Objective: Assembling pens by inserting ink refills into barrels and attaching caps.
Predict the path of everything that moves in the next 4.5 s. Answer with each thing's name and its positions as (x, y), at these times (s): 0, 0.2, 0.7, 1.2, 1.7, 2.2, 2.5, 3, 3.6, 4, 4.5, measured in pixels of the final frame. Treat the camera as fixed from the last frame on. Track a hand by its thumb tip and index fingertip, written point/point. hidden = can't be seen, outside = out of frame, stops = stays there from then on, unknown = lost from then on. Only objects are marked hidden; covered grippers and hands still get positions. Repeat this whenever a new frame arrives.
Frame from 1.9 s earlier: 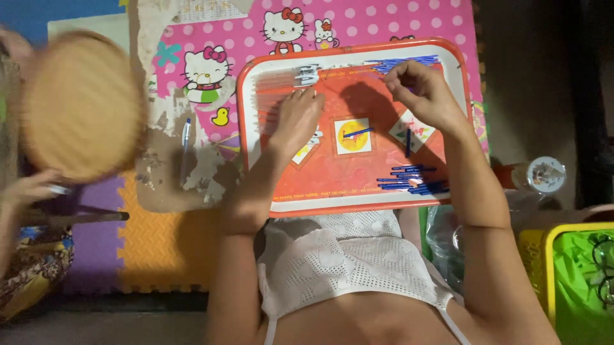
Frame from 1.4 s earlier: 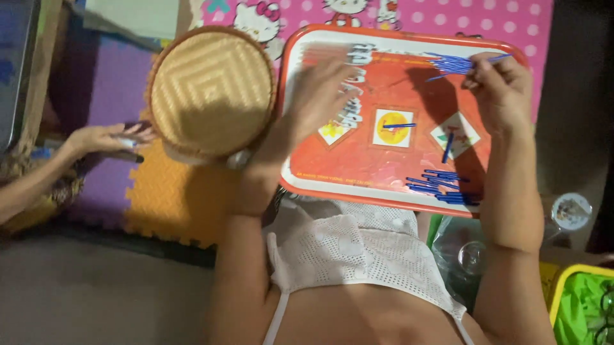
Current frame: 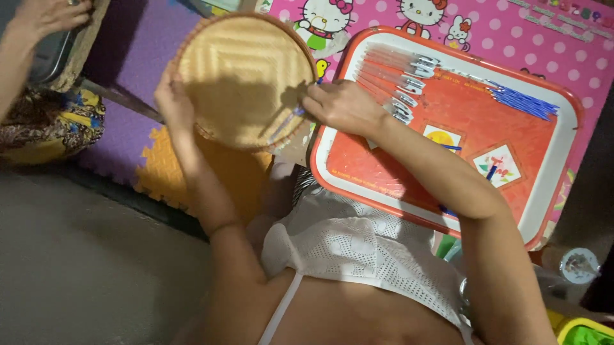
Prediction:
round woven bamboo basket: (246, 81) (270, 86) (287, 80) (280, 79) (276, 74) (282, 76) stops
assembled clear pen with blue top: (289, 119) (295, 96) (289, 83) (284, 73) (281, 72) (287, 80) stops
thin blue ink refill: hidden hidden outside (579, 142) (573, 139) outside (592, 114) (571, 118) (552, 123) (551, 122) (524, 120)
left hand: (178, 76)/(175, 58) (205, 75)/(203, 64) (325, 82)/(327, 54) (303, 112)/(295, 81) (299, 111)/(291, 82) (397, 137)/(408, 126) (391, 125)/(402, 123) (397, 133)/(402, 129) (430, 106)/(427, 111) (435, 109)/(441, 109) (448, 124)/(453, 119)
right hand: (304, 108)/(310, 96) (318, 93)/(314, 76) outside (605, 124)/(578, 123) (594, 123)/(567, 121) outside outside/(599, 101) (598, 111)/(576, 107) (582, 116)/(556, 111) (587, 113)/(560, 108) (555, 108)/(532, 109)

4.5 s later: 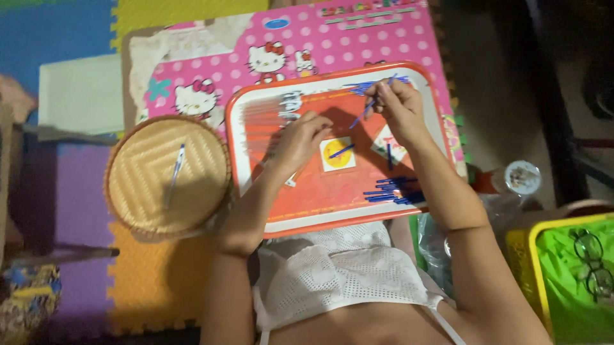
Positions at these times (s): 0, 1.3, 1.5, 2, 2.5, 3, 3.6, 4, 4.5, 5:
thin blue ink refill: (371, 103) (395, 83) (394, 83) (391, 84) (391, 86) (381, 122) (363, 123) (340, 125) (381, 97) (375, 147)
left hand: (326, 134)/(329, 127) (325, 134)/(326, 129) (325, 134)/(331, 124) (327, 140)/(330, 135) (329, 136)/(332, 133) (337, 139)/(327, 122) (333, 136)/(333, 133) (336, 131)/(332, 127) (296, 163)/(298, 152) (303, 161)/(303, 150)
right hand: (384, 85)/(372, 92) (407, 72)/(394, 73) (405, 73)/(392, 75) (402, 74)/(391, 76) (403, 76)/(390, 77) (402, 116)/(399, 110) (368, 119)/(362, 117) (353, 118)/(338, 121) (396, 94)/(381, 91) (375, 143)/(363, 143)

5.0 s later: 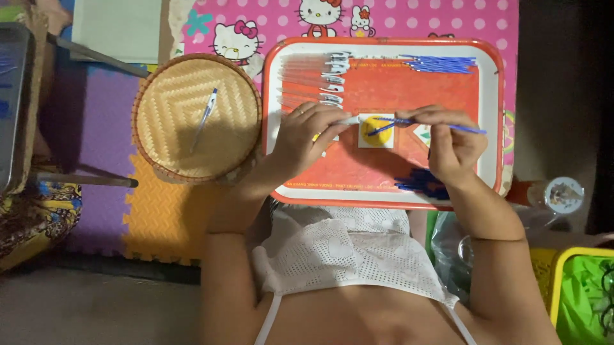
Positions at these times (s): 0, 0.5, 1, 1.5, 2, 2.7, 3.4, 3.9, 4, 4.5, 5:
thin blue ink refill: (430, 125) (413, 131) hidden hidden hidden hidden hidden hidden hidden hidden hidden
clear pen barrel with white clip: (334, 124) (344, 131) (330, 166) (330, 164) (358, 158) (362, 169) (371, 163) (378, 166) (383, 169) (387, 152) (391, 157)
short blue pen cap: (429, 138) (429, 138) (429, 138) (429, 139) (393, 158) (408, 154) (403, 148) (409, 153) (413, 158) (411, 125) (414, 135)
left hand: (344, 126)/(348, 115) (353, 134)/(357, 123) (327, 144)/(335, 136) (328, 149)/(338, 139) (361, 145)/(372, 134) (372, 171)/(381, 153) (374, 166)/(377, 154) (380, 167)/(380, 156) (388, 172)/(386, 162) (372, 172)/(385, 156) (378, 181)/(389, 164)
right hand: (432, 121)/(416, 119) (411, 131)/(395, 130) (348, 145)/(335, 120) (428, 147)/(444, 137) (398, 166)/(400, 160) (430, 148)/(428, 145) (396, 147)/(402, 147) (402, 152)/(404, 151) (404, 162)/(407, 161) (431, 132)/(421, 119) (429, 135)/(414, 129)

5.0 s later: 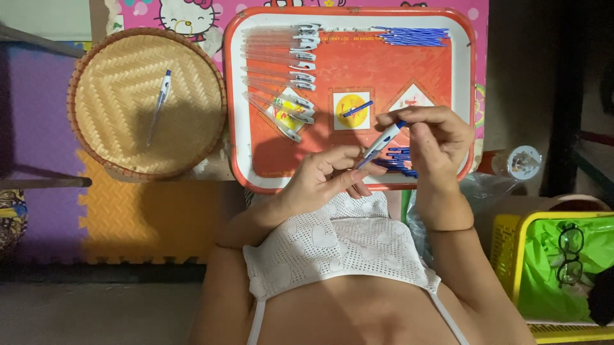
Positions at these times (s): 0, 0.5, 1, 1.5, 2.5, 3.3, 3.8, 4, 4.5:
clear pen barrel with white clip: (375, 149) (378, 151) (379, 155) (379, 154) (361, 185) (346, 179) (351, 175) (342, 165) (153, 92)
short blue pen cap: (400, 124) (406, 126) (407, 132) (403, 129) hidden hidden (390, 159) (379, 147) (158, 67)
left hand: (361, 174)/(371, 154) (364, 177)/(376, 155) (364, 175)/(373, 157) (362, 170)/(366, 148) (355, 173)/(362, 162) (348, 166)/(352, 156) (351, 173)/(356, 157) (340, 162)/(351, 146) (168, 105)/(152, 89)
right hand: (418, 125)/(400, 117) (416, 125)/(410, 123) (432, 135)/(406, 124) (367, 160)/(392, 111) (412, 165)/(377, 178) (399, 159)/(358, 163) (361, 165)/(368, 135) (354, 166)/(370, 117) (416, 141)/(427, 106)

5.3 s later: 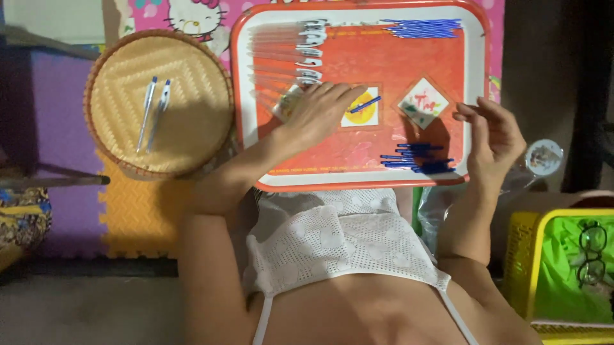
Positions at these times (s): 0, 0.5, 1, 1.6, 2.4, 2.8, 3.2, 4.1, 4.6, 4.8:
thin blue ink refill: hidden hidden (438, 47) (458, 71) (412, 153) (376, 141) (434, 127) (416, 129) (409, 127) (404, 118)
thin blue ink refill: hidden hidden (429, 37) (422, 84) stops
clear pen barrel with white clip: hidden hidden hidden hidden (296, 94) (296, 94) (297, 94) (333, 133) (344, 153) (347, 161)
left hand: (341, 105)/(362, 85) (359, 113)/(356, 109) (338, 128)/(341, 121) (345, 137)/(348, 128) (367, 155)/(366, 139) (371, 154)/(378, 136) (306, 108)/(306, 92) (337, 136)/(338, 129) (345, 159)/(346, 148) (352, 161)/(351, 146)
right hand: (474, 115)/(481, 100) (442, 48)/(442, 35) (449, 54)/(451, 47) (476, 64)/(479, 62) (444, 153)/(441, 148) (392, 136)/(380, 134) (446, 120)/(437, 113) (441, 131)/(435, 123) (425, 122)/(419, 118) (403, 117)/(431, 79)

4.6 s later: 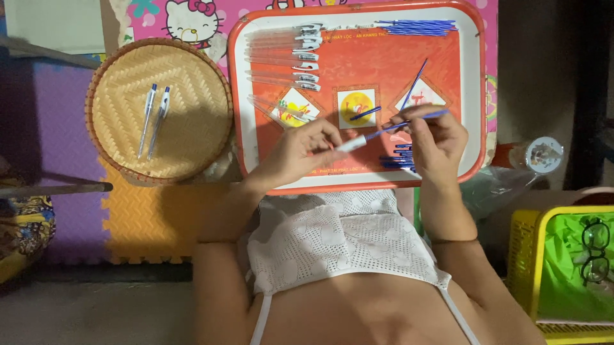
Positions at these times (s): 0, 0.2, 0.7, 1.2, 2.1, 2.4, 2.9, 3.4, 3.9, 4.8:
clear pen barrel with white clip: (336, 151) (341, 160) (328, 152) (312, 139) (343, 138) (348, 143) (362, 155) (362, 154) (366, 150) (378, 141)
short blue pen cap: hidden hidden hidden (420, 144) (375, 139) (386, 144) (398, 137) (411, 137) (397, 134) (401, 125)
left hand: (340, 158)/(340, 146) (347, 159)/(346, 145) (331, 143)/(326, 133) (309, 131)/(311, 111) (341, 135)/(344, 107) (346, 141)/(351, 115) (361, 159)/(367, 145) (364, 160)/(371, 142) (365, 158)/(371, 141) (365, 161)/(368, 138)
right hand: (418, 119)/(413, 115) (396, 115)/(422, 75) (350, 141)/(341, 117) (418, 156)/(419, 137) (384, 146)/(380, 137) (373, 154)/(373, 142) (403, 137)/(393, 128) (439, 128)/(429, 127) (385, 137)/(384, 133) (360, 149)/(373, 104)

